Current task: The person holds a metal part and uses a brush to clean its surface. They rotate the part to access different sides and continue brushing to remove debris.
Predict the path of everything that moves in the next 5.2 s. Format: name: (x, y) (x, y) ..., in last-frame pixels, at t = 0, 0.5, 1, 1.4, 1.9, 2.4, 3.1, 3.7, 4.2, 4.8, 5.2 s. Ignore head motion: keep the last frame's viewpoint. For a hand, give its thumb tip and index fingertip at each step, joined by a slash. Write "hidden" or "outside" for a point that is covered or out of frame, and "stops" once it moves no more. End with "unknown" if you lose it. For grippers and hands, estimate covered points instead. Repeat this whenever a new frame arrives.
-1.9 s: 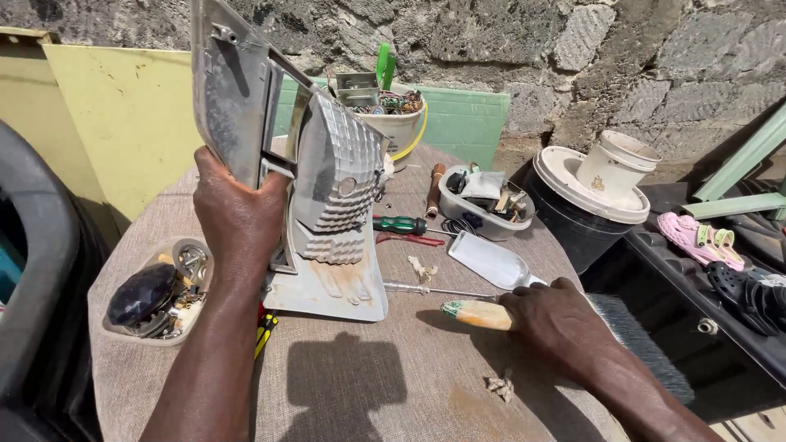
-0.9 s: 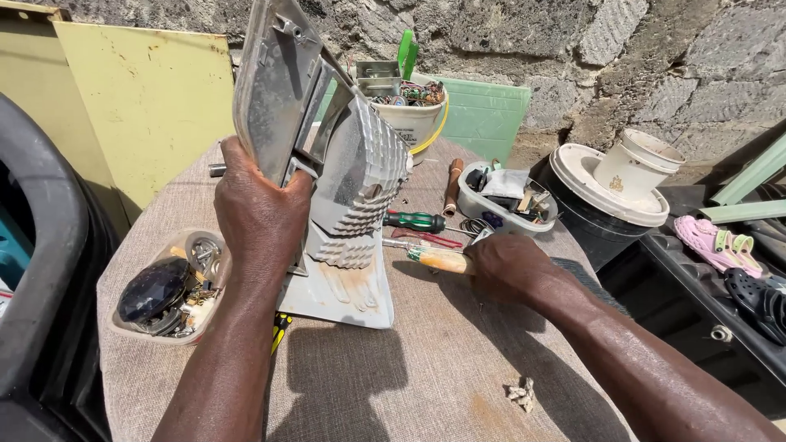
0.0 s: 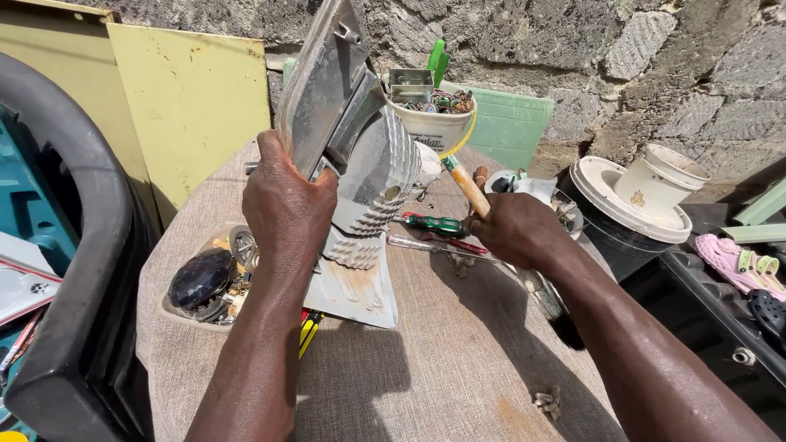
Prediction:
silver metal lamp reflector housing: (354, 178) (351, 182) (348, 172) (341, 160) (329, 190) (347, 171) (324, 182) (300, 175) (325, 177) (302, 159) (346, 178)
wide paintbrush with wooden handle: (513, 252) (484, 315) (540, 304) (433, 270) (440, 286) (436, 281) (517, 373) (760, 390) (769, 390) (503, 317) (536, 405)
crumpled beige scrap: (548, 401) (548, 401) (548, 401) (575, 413) (612, 429) (650, 396) (650, 396) hidden hidden hidden hidden
left hand: (320, 179)/(283, 146) (318, 171)/(286, 154) (310, 172)/(277, 155) (314, 157)/(274, 157) (299, 163)/(261, 146) (309, 186)/(276, 148) (287, 167)/(262, 182) (250, 175)/(251, 197) (293, 168)/(247, 138) (255, 162)/(217, 152) (268, 197)/(290, 196)
right hand: (473, 225)/(488, 233) (482, 292)/(481, 277) (558, 276)/(555, 274) (443, 237)/(449, 256) (606, 411)/(593, 407) (432, 281)/(479, 266) (536, 379)/(529, 351) (690, 412)/(688, 390) (748, 401)/(776, 388) (511, 313)/(529, 297) (547, 420)/(531, 384)

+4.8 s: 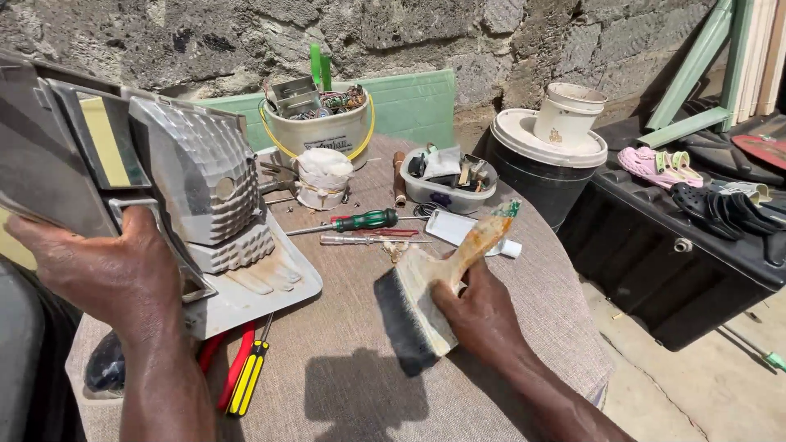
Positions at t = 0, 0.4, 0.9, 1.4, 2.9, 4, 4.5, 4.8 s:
silver metal lamp reflector housing: (172, 203) (246, 204) (280, 235) (314, 211) (531, 264) (532, 259) (549, 255) (545, 244)
wide paintbrush with wooden handle: (430, 289) (460, 359) (549, 390) (623, 301) (716, 245) (754, 277) (727, 312) (695, 336)
left hand: (121, 220)/(67, 222) (166, 247)/(189, 240) (243, 213)/(244, 245) (261, 221)/(262, 244) (503, 261)/(481, 230) (508, 265)/(491, 255) (531, 264)/(514, 247) (540, 250)/(467, 239)
right hand: (433, 283)/(452, 262) (467, 370)/(455, 342) (549, 392)/(534, 368) (564, 346)/(556, 326) (707, 246)/(705, 229) (757, 275)/(749, 259) (731, 312)/(705, 290) (707, 356)/(690, 345)

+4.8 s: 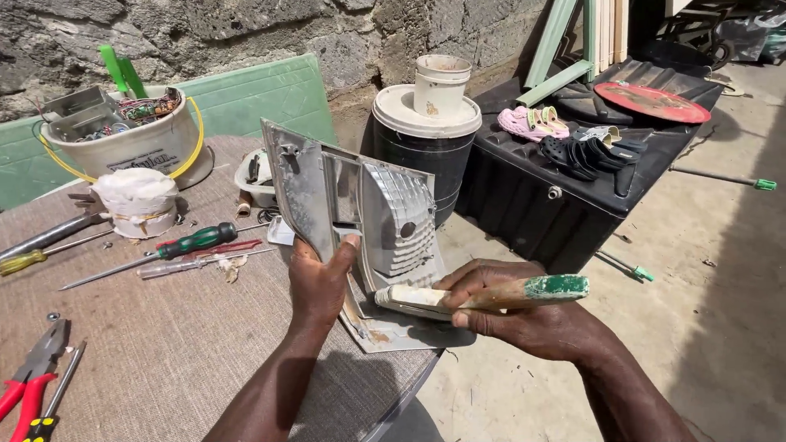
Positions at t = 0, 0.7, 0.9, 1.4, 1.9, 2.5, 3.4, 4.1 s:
silver metal lamp reflector housing: (368, 227) (365, 231) (361, 237) (363, 235) (349, 227) (355, 239) (344, 225) (359, 204)
wide paintbrush with wooden handle: (448, 301) (442, 322) (518, 279) (429, 323) (425, 305) (437, 315) (424, 285) (397, 280)
left hand: (353, 237)/(297, 236) (334, 227)/(309, 219) (323, 225)/(292, 225) (327, 229)/(282, 226) (317, 223)/(272, 227) (325, 237)/(295, 220) (282, 169)/(310, 143) (280, 169)/(317, 151)
right hand: (456, 318)/(447, 310) (459, 343)/(438, 338) (519, 299)/(517, 294) (457, 350)/(446, 357) (442, 333)/(434, 332) (429, 309)/(432, 315) (427, 285)/(430, 283) (395, 282)/(397, 276)

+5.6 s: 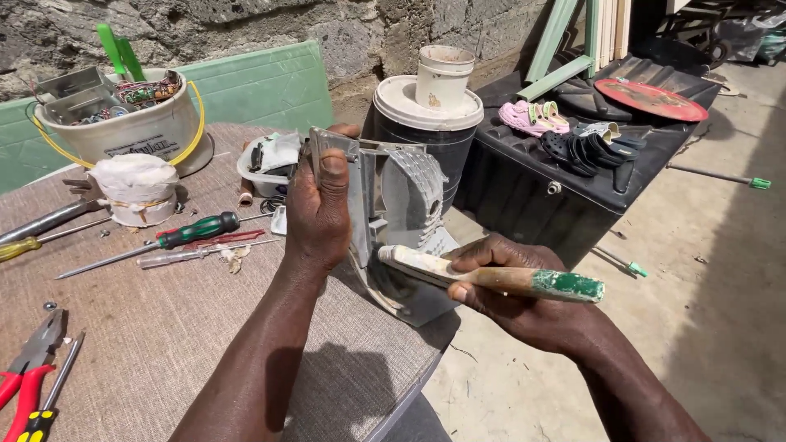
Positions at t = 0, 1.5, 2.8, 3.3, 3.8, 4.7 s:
silver metal lamp reflector housing: (387, 215) (375, 208) (391, 224) (387, 218) (367, 235) (368, 220)
wide paintbrush with wooden handle: (448, 273) (437, 253) (531, 240) (507, 217) (538, 195) (509, 247)
left hand: (333, 154)/(358, 132) (335, 150)/(349, 148) (355, 159)/(338, 137) (332, 162)/(324, 139) (292, 166)/(283, 134) (302, 160)/(291, 133)
right hand: (455, 294)/(453, 276) (438, 257)/(443, 249) (533, 229)/(537, 233) (526, 206)/(526, 205) (547, 207)/(556, 193) (508, 230)/(513, 227)

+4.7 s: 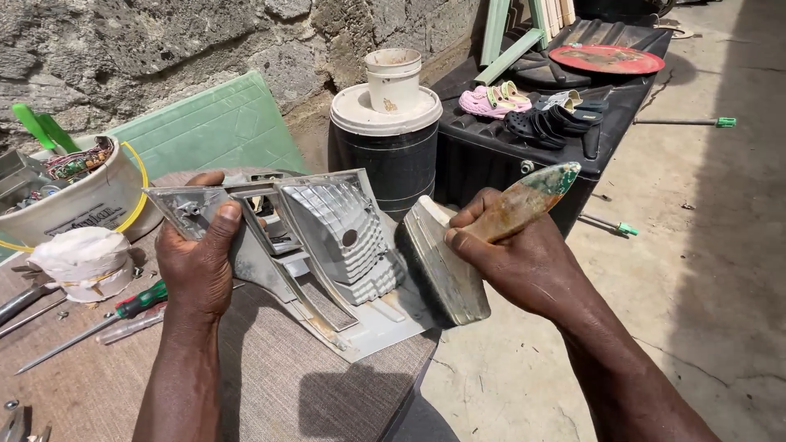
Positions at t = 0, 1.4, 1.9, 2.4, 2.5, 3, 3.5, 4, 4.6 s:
silver metal lamp reflector housing: (317, 252) (304, 299) (316, 295) (292, 303) (298, 307) (292, 307) (297, 307) (307, 306) (338, 301)
wide paintbrush with wooden handle: (457, 252) (453, 267) (467, 259) (422, 315) (457, 274) (422, 329) (433, 334) (439, 294) (513, 290)
left hand: (231, 208)/(216, 183) (275, 326)/(239, 261) (286, 316)/(251, 249) (269, 327)/(232, 257) (269, 325)/(234, 256) (269, 330)/(233, 256) (272, 332)/(236, 260) (283, 341)/(252, 256) (320, 354)/(283, 257)
right hand: (451, 235)/(458, 231) (462, 255)/(456, 247) (472, 249)/(465, 244) (426, 301)/(416, 305) (469, 265)/(460, 256) (437, 315)/(420, 315) (444, 312)/(430, 311) (454, 283)/(444, 276) (534, 276)/(524, 241)

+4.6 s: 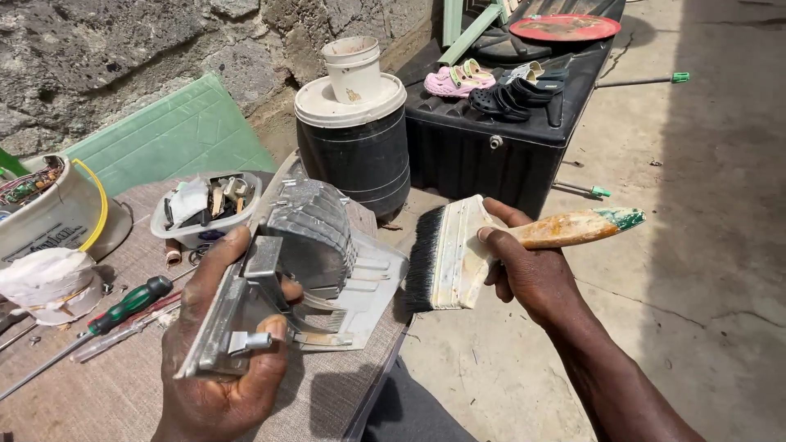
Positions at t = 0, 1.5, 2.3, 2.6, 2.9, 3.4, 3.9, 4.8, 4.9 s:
silver metal lamp reflector housing: (295, 270) (296, 255) (290, 249) (290, 253) (288, 256) (299, 254) (312, 251) (309, 256) (306, 249)
wide paintbrush with wooden handle: (473, 249) (434, 292) (351, 322) (370, 313) (403, 289) (387, 324) (392, 295) (453, 234) (412, 308)
left hand: (281, 320)/(235, 234) (249, 263)/(237, 192) (230, 250)/(233, 187) (237, 248)/(240, 186) (245, 243)/(239, 189) (247, 235)/(239, 184) (260, 233)/(250, 186) (252, 239)/(241, 190) (251, 238)/(241, 188)
right hand: (488, 232)/(480, 202) (451, 307)/(432, 294) (368, 346)/(358, 322) (387, 335)/(376, 314) (409, 306)/(405, 290) (401, 343)/(398, 335) (412, 317)/(406, 294) (452, 257)/(452, 236) (430, 332)/(417, 317)

